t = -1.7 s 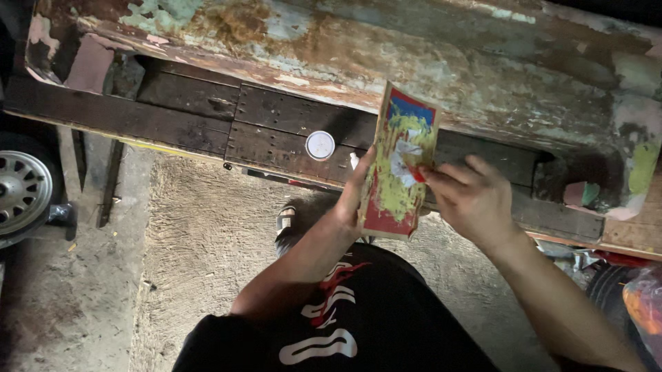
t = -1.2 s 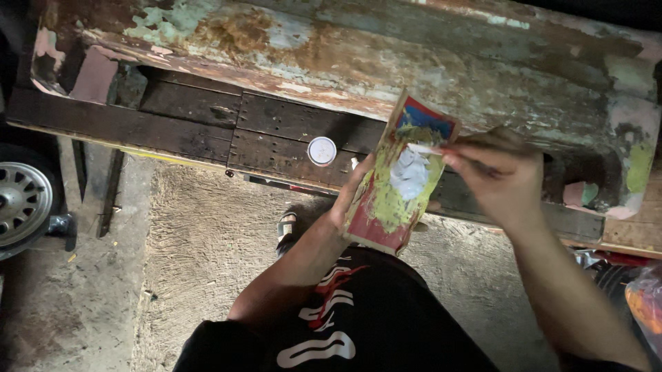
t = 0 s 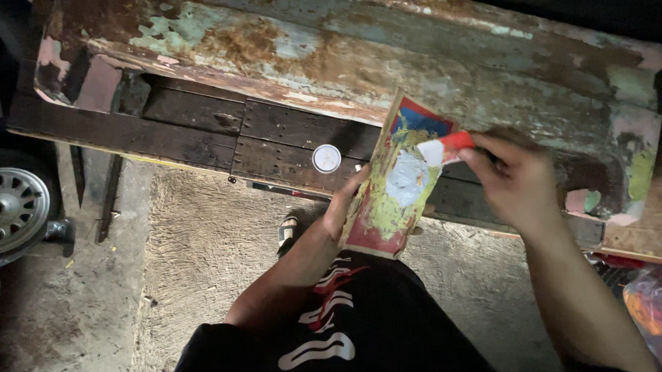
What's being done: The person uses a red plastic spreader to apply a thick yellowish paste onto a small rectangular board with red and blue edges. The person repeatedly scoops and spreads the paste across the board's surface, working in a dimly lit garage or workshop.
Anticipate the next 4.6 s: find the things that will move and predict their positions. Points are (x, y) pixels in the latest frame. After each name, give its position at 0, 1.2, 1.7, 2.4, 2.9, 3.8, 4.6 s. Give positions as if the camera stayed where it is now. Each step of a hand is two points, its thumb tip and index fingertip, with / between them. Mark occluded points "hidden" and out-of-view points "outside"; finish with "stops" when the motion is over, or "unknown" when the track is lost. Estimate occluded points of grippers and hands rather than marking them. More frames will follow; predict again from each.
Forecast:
red and blue cardboard mixing board: (399, 176) (398, 179) (405, 183) (409, 182) (411, 173) (406, 157) (400, 158)
red plastic spreader: (446, 148) (413, 169) (422, 159) (432, 160) (430, 153) (430, 126) (426, 151)
left hand: (366, 168)/(408, 174) (367, 168)/(383, 162) (379, 172)/(391, 172) (383, 174)/(391, 182) (383, 169)/(392, 172) (379, 147)/(382, 158) (372, 148)/(379, 154)
right hand: (465, 156)/(467, 139) (427, 175)/(433, 164) (431, 168)/(436, 161) (444, 166)/(445, 170) (444, 162)/(442, 155) (443, 137)/(441, 131) (431, 160)/(432, 150)

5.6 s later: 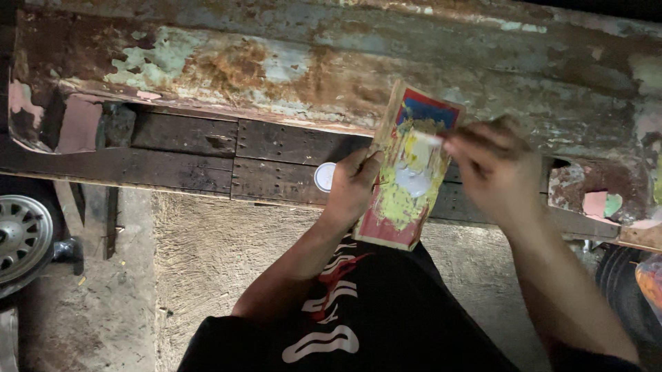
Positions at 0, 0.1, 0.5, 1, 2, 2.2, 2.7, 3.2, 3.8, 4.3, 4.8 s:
red and blue cardboard mixing board: (409, 165) (408, 166) (406, 160) (381, 143) (400, 162) (399, 164) (394, 164) (398, 162) (398, 168) (399, 170) (399, 185)
red plastic spreader: (433, 139) (429, 136) (428, 140) (422, 140) (410, 134) (403, 144) (401, 145) (439, 121) (429, 142) stops
left hand: (380, 157)/(382, 169) (382, 157)/(382, 168) (376, 154)/(379, 161) (360, 151)/(366, 150) (378, 164)/(385, 159) (380, 162)/(385, 170) (375, 167)/(381, 176) (372, 164)/(376, 164) (377, 167)/(372, 178) (376, 169)/(370, 179) (384, 174)/(384, 179)
right hand: (446, 143)/(447, 140) (444, 142)/(443, 142) (442, 148)/(444, 148) (425, 149)/(435, 138) (424, 141)/(425, 137) (412, 156)/(415, 149) (414, 157)/(415, 153) (454, 132)/(455, 121) (445, 145)/(441, 140) (443, 149)/(442, 140) (446, 149)/(446, 138)

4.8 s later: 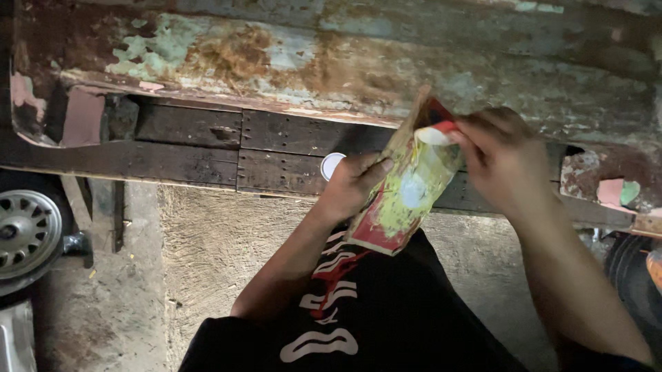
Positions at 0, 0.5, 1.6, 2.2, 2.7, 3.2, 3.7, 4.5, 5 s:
red and blue cardboard mixing board: (408, 177) (402, 170) (409, 162) (416, 166) (410, 179) (414, 173) (408, 168) (411, 155) (408, 155)
red plastic spreader: (437, 132) (422, 172) (431, 164) (460, 146) (430, 171) (426, 175) (424, 175) (432, 142) (425, 146)
left hand: (392, 165)/(392, 171) (378, 155)/(382, 154) (379, 155)/(380, 157) (390, 157)/(393, 158) (394, 164)/(397, 168) (389, 161)/(393, 160) (382, 154)/(385, 165) (380, 153)/(386, 149) (378, 150)/(385, 147)
right hand: (456, 138)/(457, 127) (445, 179)/(438, 171) (448, 165)/(434, 157) (468, 147)/(471, 147) (439, 172)/(443, 165) (439, 177)/(447, 169) (442, 182)/(442, 176) (453, 163)/(449, 157) (440, 160)/(438, 156)

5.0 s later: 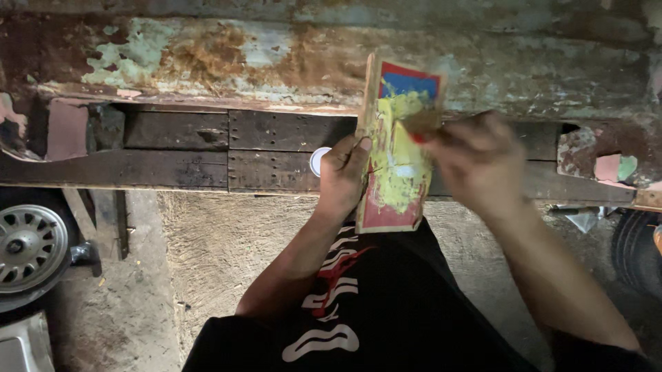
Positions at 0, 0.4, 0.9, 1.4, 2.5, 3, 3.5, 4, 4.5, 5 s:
red and blue cardboard mixing board: (399, 146) (401, 148) (406, 159) (408, 167) (413, 160) (415, 158) (412, 174) (416, 128) (406, 102) (422, 99)
red plastic spreader: (415, 135) (427, 135) (430, 124) (452, 123) (468, 149) (460, 132) (462, 126) (488, 116) (463, 137) (464, 147)
left hand: (368, 143)/(375, 138) (371, 145)/(374, 150) (381, 154)/(385, 154) (386, 157)/(394, 151) (377, 135)/(401, 134) (383, 143)/(398, 145) (387, 144)/(399, 150) (332, 141)/(376, 119) (421, 180)/(398, 121) (416, 169)/(398, 119)
right hand: (432, 149)/(429, 145) (440, 145)/(446, 141) (450, 137)/(445, 128) (471, 126)/(471, 118) (487, 157)/(486, 158) (468, 134)/(470, 127) (475, 129)/(478, 111) (499, 113)/(503, 108) (471, 146)/(469, 146) (465, 157)/(472, 162)

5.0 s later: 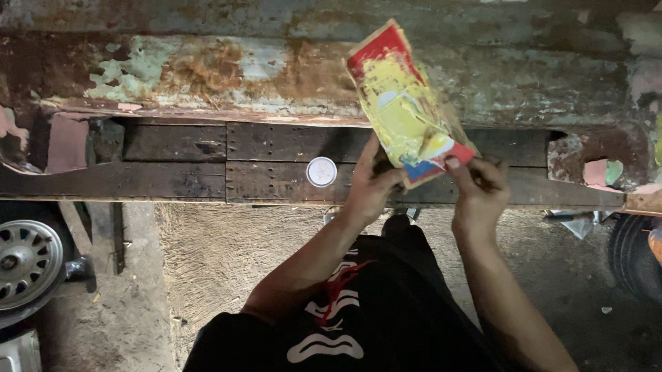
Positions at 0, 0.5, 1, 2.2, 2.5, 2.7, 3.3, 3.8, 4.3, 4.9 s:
red and blue cardboard mixing board: (408, 105) (425, 137) (426, 151) (426, 165) (419, 175) (423, 181) (417, 163) (423, 155) (428, 151) (428, 136)
red plastic spreader: (450, 151) (466, 125) (429, 168) (447, 140) (425, 161) (428, 158) (437, 148) (457, 133) (442, 151) (463, 140)
left hand: (405, 173)/(386, 125) (390, 179)/(398, 141) (386, 188)/(395, 153) (381, 190)/(398, 161) (375, 177)/(398, 158) (380, 177)/(407, 154) (397, 226)/(401, 161) (375, 172)/(389, 153) (368, 165)/(392, 154) (366, 148)/(390, 125)
right hand: (451, 160)/(458, 165) (486, 140)/(492, 131) (438, 185)/(439, 170) (464, 150)/(467, 146) (434, 175)/(429, 159) (433, 176)/(430, 160) (445, 152)/(447, 141) (463, 139)/(463, 126) (450, 158)/(445, 151) (471, 147)/(480, 141)

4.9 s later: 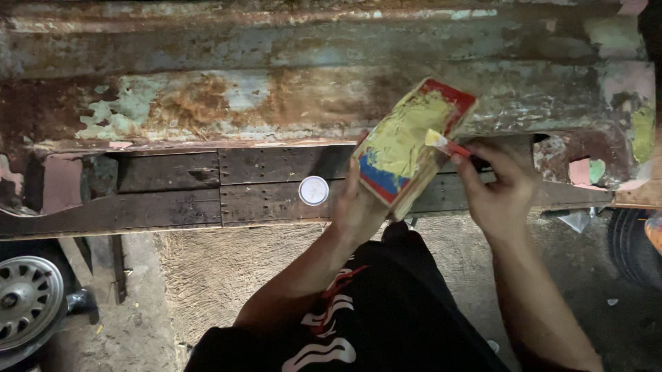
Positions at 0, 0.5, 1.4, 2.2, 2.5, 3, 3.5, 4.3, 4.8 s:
red and blue cardboard mixing board: (414, 144) (422, 142) (407, 155) (421, 146) (411, 162) (423, 155) (426, 173) (426, 180) (423, 169)
red plastic spreader: (447, 146) (460, 108) (423, 146) (474, 103) (452, 114) (421, 148) (450, 128) (451, 146) (454, 142)
left hand: (354, 160)/(377, 136) (365, 169)/(390, 153) (363, 172)/(388, 157) (361, 178)/(392, 162) (359, 174)/(391, 160) (355, 176)/(396, 166) (373, 172)/(399, 162) (374, 161)/(398, 165) (365, 162)/(385, 158)
right hand: (456, 152)/(463, 146) (474, 113)/(481, 105) (437, 152)/(435, 145) (488, 95)/(490, 85) (466, 111)/(464, 99) (432, 144)/(431, 137) (463, 126)/(460, 119) (460, 141)/(460, 138) (472, 147)/(477, 136)

